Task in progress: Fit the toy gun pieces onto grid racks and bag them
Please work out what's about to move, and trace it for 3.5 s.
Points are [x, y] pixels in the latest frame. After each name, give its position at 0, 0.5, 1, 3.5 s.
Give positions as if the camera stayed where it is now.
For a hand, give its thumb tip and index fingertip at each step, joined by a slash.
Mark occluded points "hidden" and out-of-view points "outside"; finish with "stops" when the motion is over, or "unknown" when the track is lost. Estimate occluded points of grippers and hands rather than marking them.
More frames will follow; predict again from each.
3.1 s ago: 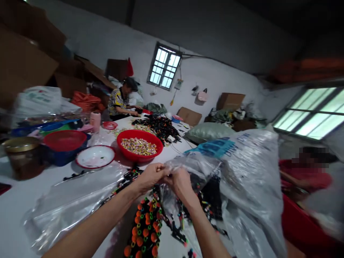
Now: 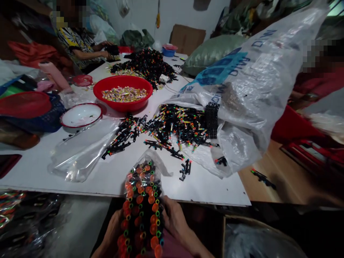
clear plastic bag: [146, 176] [146, 173] [151, 199] outside
rack filled with toy guns: [141, 214] [143, 205] [149, 217] outside
right hand: [162, 205]/[160, 208] [164, 176]/[162, 175] [172, 219]/[169, 221] outside

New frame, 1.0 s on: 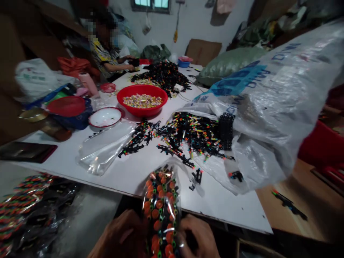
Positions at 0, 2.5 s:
clear plastic bag: [163, 201] [15, 235]
rack filled with toy guns: [161, 215] [20, 232]
left hand: [142, 221]/[140, 231] outside
right hand: [183, 223]/[180, 224] [38, 226]/[35, 232]

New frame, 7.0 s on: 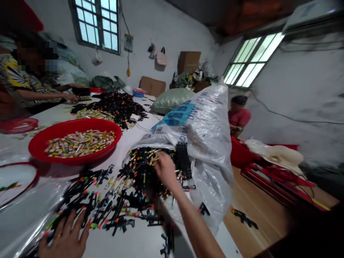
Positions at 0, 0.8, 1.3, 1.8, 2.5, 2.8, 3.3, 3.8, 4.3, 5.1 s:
black grid rack: [183, 159] [183, 159] [183, 163] [188, 164] outside outside outside outside outside outside
black toy gun with orange tip: hidden hidden hidden hidden hidden [109, 236] outside outside outside outside
black toy gun with orange tip: hidden hidden hidden hidden hidden hidden hidden hidden [105, 199] outside
right hand: [153, 166]/[153, 157] [178, 190]/[173, 181] [177, 186]/[181, 174] [187, 171]/[186, 169] [124, 186]/[120, 188] [100, 247]/[105, 241] outside outside [114, 192]/[109, 194] outside

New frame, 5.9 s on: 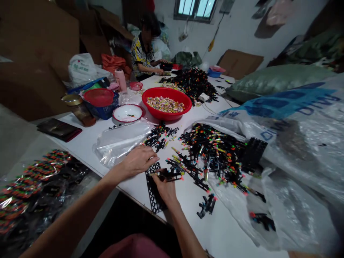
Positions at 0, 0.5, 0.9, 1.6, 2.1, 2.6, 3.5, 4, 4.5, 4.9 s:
black grid rack: [156, 188] [160, 188] [163, 184] [160, 184] [159, 175] [163, 179] [152, 190] [162, 179] [162, 179] [162, 182]
black toy gun with orange tip: [171, 176] [150, 169] hidden hidden hidden hidden hidden hidden hidden hidden
black toy gun with orange tip: hidden hidden [170, 147] [168, 158] [164, 179] [149, 172] hidden hidden hidden hidden
black toy gun with orange tip: hidden hidden hidden [181, 166] [181, 166] [178, 162] [167, 191] [165, 181] [152, 172] hidden
black toy gun with orange tip: hidden hidden hidden hidden hidden hidden [179, 167] [179, 167] [182, 166] [188, 177]
left hand: [158, 155]/[156, 156] [157, 148]/[154, 154] [161, 151]/[156, 156] [160, 149]/[156, 154] [161, 149]/[157, 158] [157, 145]/[156, 149] [151, 165]/[156, 157] [167, 150]/[159, 158] [163, 148]/[157, 153] [165, 152]/[160, 147]
right hand: [153, 173]/[153, 172] [150, 174]/[151, 172] [172, 152]/[170, 150] [166, 170]/[168, 171] [155, 179]/[154, 175] [170, 165]/[166, 162] [153, 189]/[152, 187] [156, 182]/[155, 180] [185, 168]/[183, 166] [189, 193]/[183, 190]

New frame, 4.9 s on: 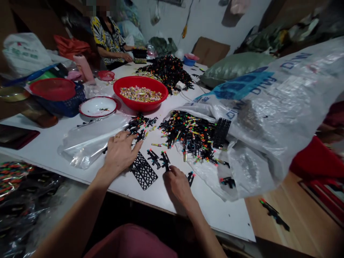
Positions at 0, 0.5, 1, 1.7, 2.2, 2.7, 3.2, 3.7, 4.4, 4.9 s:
black grid rack: [142, 171] [140, 170] [141, 161] [142, 165] [145, 161] [148, 155] [144, 165] [147, 159] [145, 152] [144, 159]
black toy gun with orange tip: [166, 161] [156, 163] [129, 165] hidden hidden hidden hidden hidden hidden hidden
black toy gun with orange tip: hidden hidden hidden [165, 154] [172, 154] [146, 164] [132, 169] [135, 159] hidden hidden
black toy gun with orange tip: hidden hidden hidden hidden hidden hidden [166, 128] [165, 146] [139, 162] hidden
left hand: [141, 141]/[137, 137] [137, 140]/[139, 137] [141, 136]/[138, 133] [113, 151]/[114, 148] [136, 167]/[137, 160] [139, 169]/[139, 161] [138, 171]/[134, 168] [140, 164]/[137, 159] [135, 165]/[137, 161] unknown
right hand: [170, 175]/[165, 173] [146, 167]/[149, 166] [134, 170]/[136, 167] [169, 157]/[168, 152] [166, 160]/[162, 155] [146, 170]/[143, 167] [167, 135]/[164, 134] [168, 155]/[170, 156] [145, 169]/[146, 167] [142, 145]/[143, 138]

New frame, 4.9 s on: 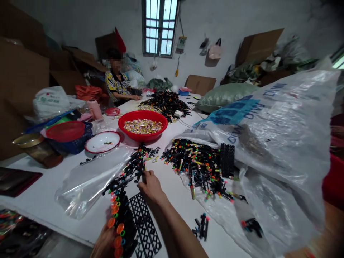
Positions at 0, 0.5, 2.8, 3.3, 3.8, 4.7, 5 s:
black grid rack: [145, 202] [144, 215] hidden hidden [126, 208] stops
bunch of small candy tubes: hidden hidden hidden hidden [158, 202] [143, 219] [149, 221]
right hand: [144, 182]/[145, 173] [157, 161]/[154, 161] unknown

